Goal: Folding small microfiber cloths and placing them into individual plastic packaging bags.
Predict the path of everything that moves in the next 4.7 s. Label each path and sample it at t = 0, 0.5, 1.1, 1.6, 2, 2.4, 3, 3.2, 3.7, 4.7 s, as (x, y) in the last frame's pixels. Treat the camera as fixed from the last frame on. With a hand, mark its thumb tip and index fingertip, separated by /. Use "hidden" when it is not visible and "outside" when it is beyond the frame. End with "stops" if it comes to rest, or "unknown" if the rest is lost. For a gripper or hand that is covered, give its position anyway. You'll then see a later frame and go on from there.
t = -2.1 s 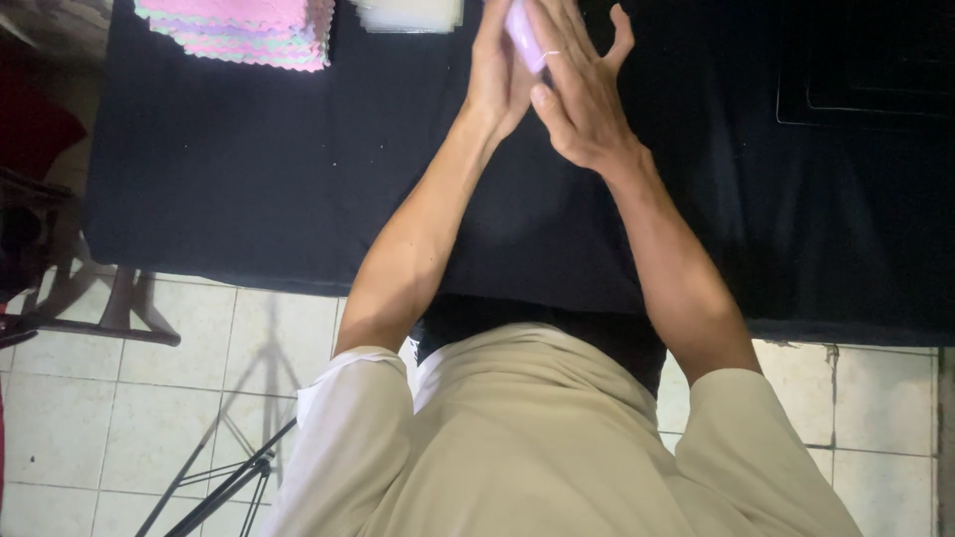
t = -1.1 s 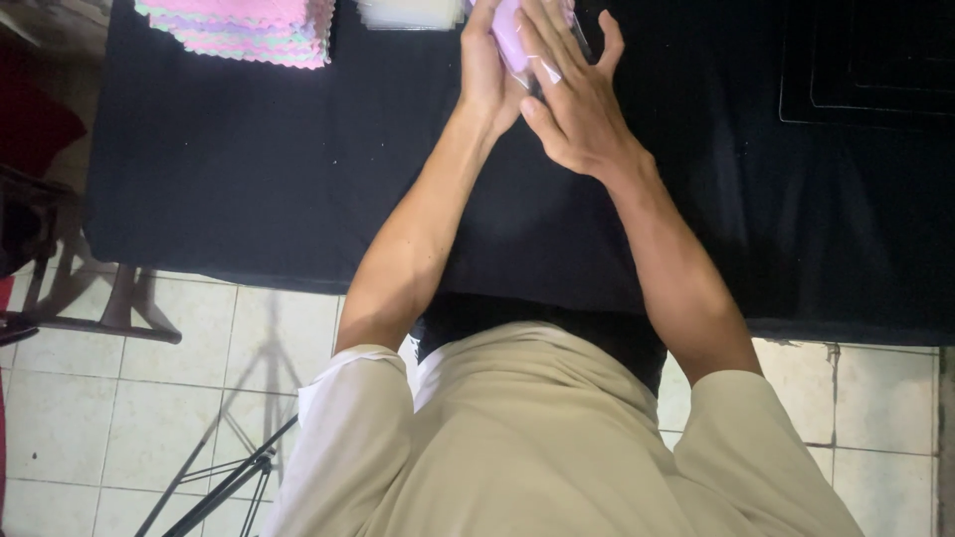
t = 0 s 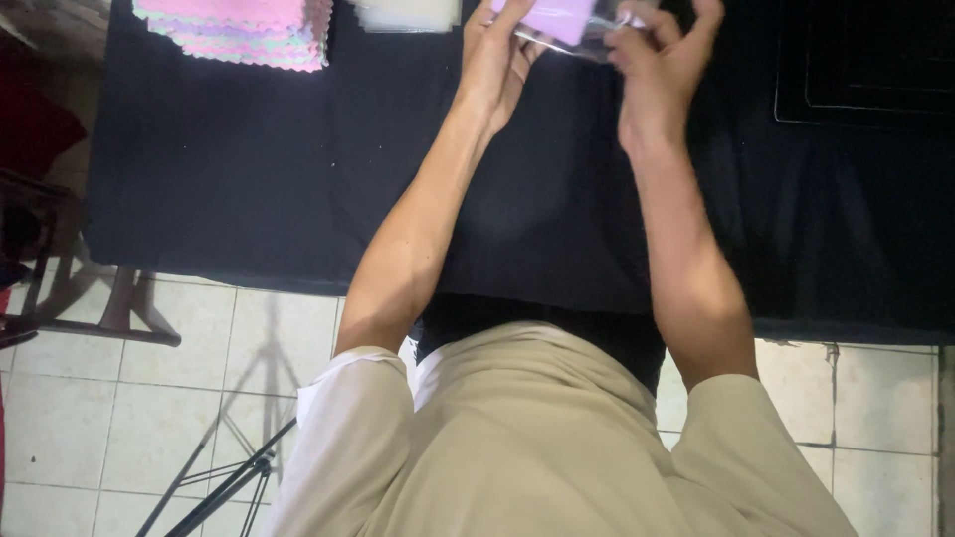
folded lilac cloth in clear plastic bag: (555, 21) (566, 18) (595, 25) (582, 34) (574, 39) (583, 44) (585, 53) stops
left hand: outside (543, 4)/outside (555, 6)/outside (545, 4)/outside outside/(528, 33) outside/(531, 42) (562, 10)/(518, 48) (557, 8)/(548, 25) (546, 28)/(550, 3) (533, 15)/(539, 9)
right hand: (611, 39)/outside (625, 4)/outside outside (637, 7)/(641, 4) outside/(637, 10) outside/(644, 29) outside/(643, 27) outside/(640, 30) (634, 14)/(640, 29) (633, 28)/(629, 5)

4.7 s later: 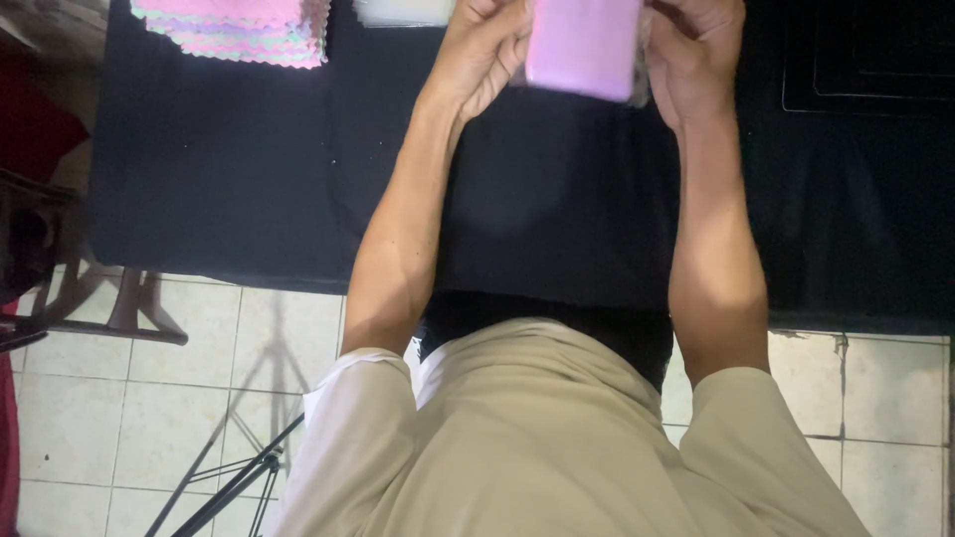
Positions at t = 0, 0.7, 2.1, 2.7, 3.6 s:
folded lilac cloth in clear plastic bag: (583, 48) (584, 1) (573, 34) stops
left hand: (535, 3)/outside outside (582, 17)/(586, 6) (570, 7)/(567, 25) outside/(556, 22)
right hand: (639, 14)/outside outside (628, 1)/(617, 5) (600, 12)/(593, 1) (629, 16)/(591, 20)

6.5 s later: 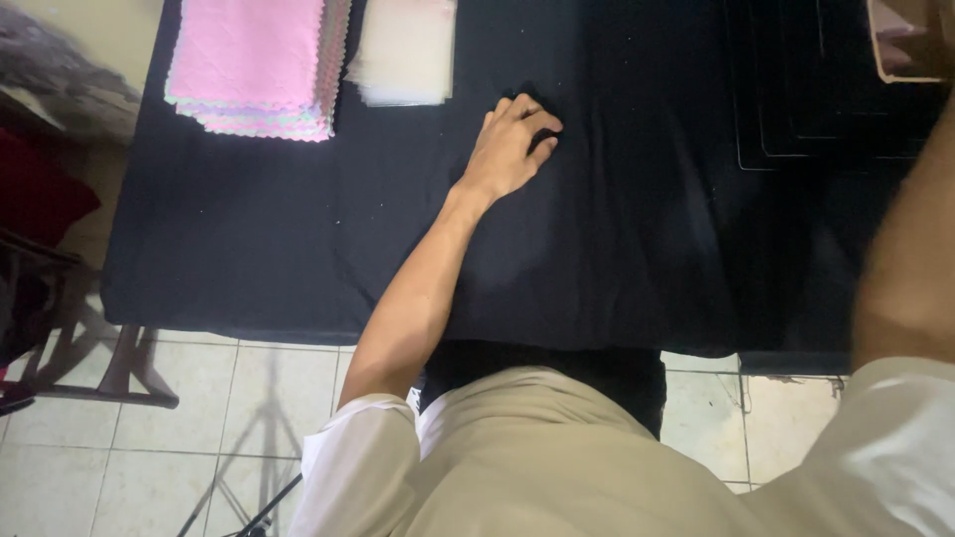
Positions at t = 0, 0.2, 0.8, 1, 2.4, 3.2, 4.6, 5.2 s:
pink and lilac microfiber cloth: (246, 49) (246, 49) (246, 49) (246, 49) (246, 49) (237, 89) (530, 109) (534, 189)
left hand: (553, 140)/(560, 128) (553, 141)/(560, 131) (500, 102)/(513, 101) (507, 110)/(519, 106) (519, 124)/(524, 121) (525, 124)/(527, 121) (449, 74)/(446, 43) (459, 192)/(476, 188)

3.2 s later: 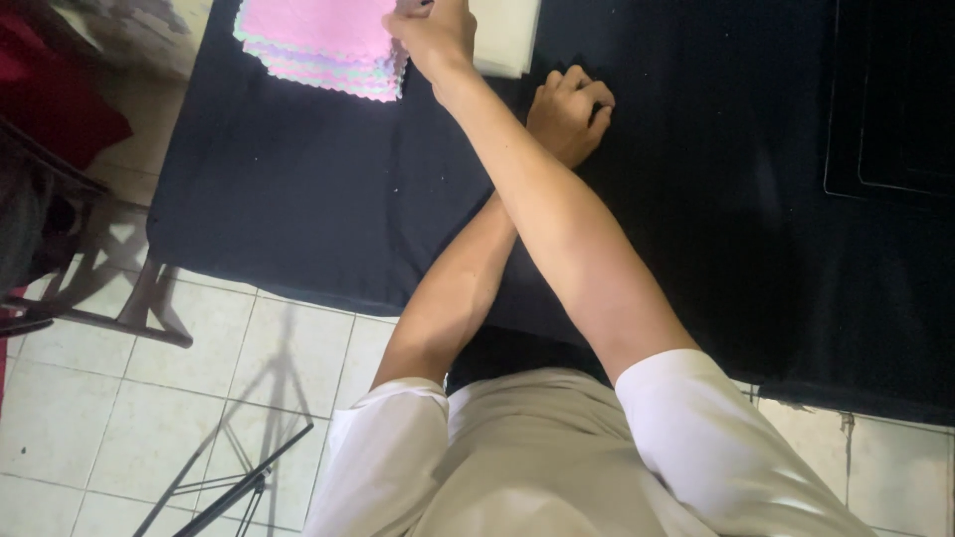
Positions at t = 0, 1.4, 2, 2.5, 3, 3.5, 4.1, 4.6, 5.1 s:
pink and lilac microfiber cloth: (316, 22) (638, 89) (623, 176) (656, 96) (683, 76) (634, 158) (628, 165) stops
left hand: (606, 103)/(609, 100) (557, 36)/(560, 1) (543, 169)/(564, 166) (567, 43)/(516, 46) (589, 89)/(593, 82) (554, 192)/(563, 186) (490, 183)/(490, 169) (598, 152)/(594, 109) (636, 170)/(616, 113)

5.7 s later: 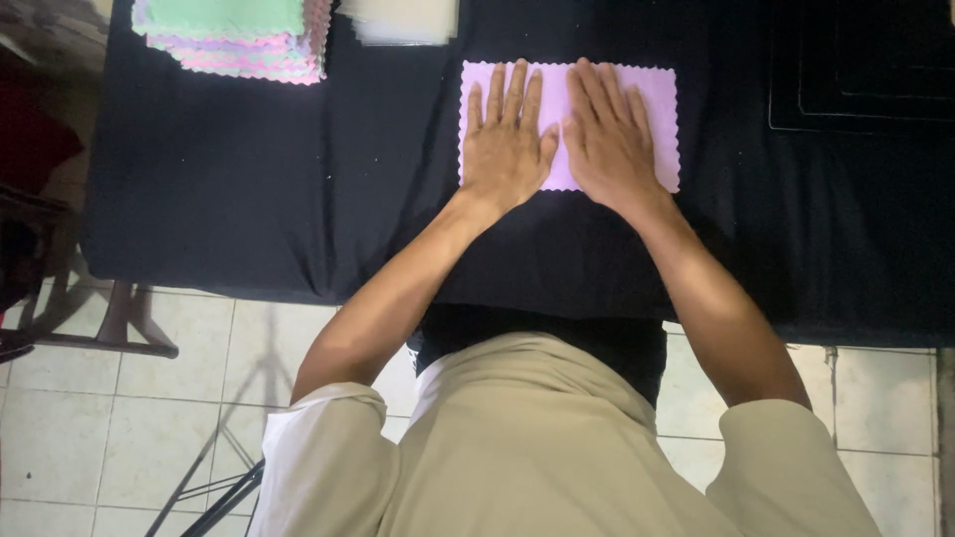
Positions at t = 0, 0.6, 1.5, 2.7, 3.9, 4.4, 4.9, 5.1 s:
pink and lilac microfiber cloth: (567, 127) (567, 127) (567, 127) (567, 127) (567, 127) (570, 130) (632, 4) (584, 69)
left hand: (555, 127)/(536, 72) (556, 125)/(537, 71) (576, 108)/(552, 61) (540, 107)/(517, 57) (553, 117)/(535, 64) (493, 68)/(495, 64) (505, 12)/(490, 34) (497, 105)/(514, 113)
right hand: (571, 117)/(574, 67) (628, 106)/(643, 60) (630, 110)/(644, 60) (576, 114)/(581, 66) (633, 119)/(644, 69) (646, 93)/(636, 76) outside (679, 111)/(665, 112)

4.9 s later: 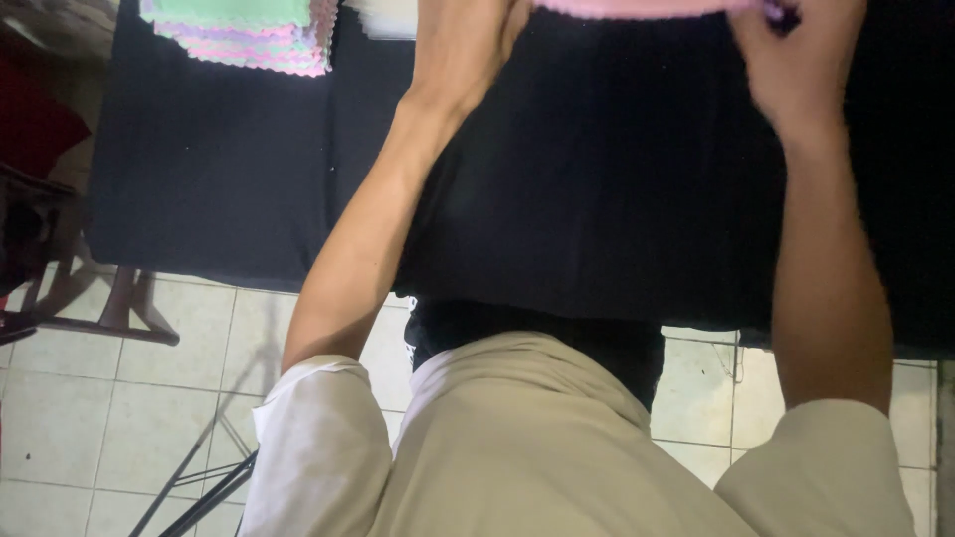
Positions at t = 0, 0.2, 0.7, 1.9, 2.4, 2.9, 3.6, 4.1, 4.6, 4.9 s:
pink and lilac microfiber cloth: (634, 7) (586, 71) (583, 97) stops
left hand: (508, 13)/(493, 34) (499, 105)/(515, 113) (544, 90)/(558, 62) (561, 89)/(552, 39) (560, 91)/(551, 41) (559, 93)/(549, 44) (626, 72)/(616, 36) (581, 89)/(557, 48) (545, 78)/(521, 33) (523, 63)/(528, 28)
right hand: (729, 6)/outside (680, 116)/(666, 116) (630, 91)/(615, 70) (623, 90)/(624, 41) (654, 95)/(663, 45) (607, 89)/(610, 37) (573, 118)/(585, 58) (586, 106)/(591, 56) (598, 93)/(598, 47) (642, 77)/(646, 38)

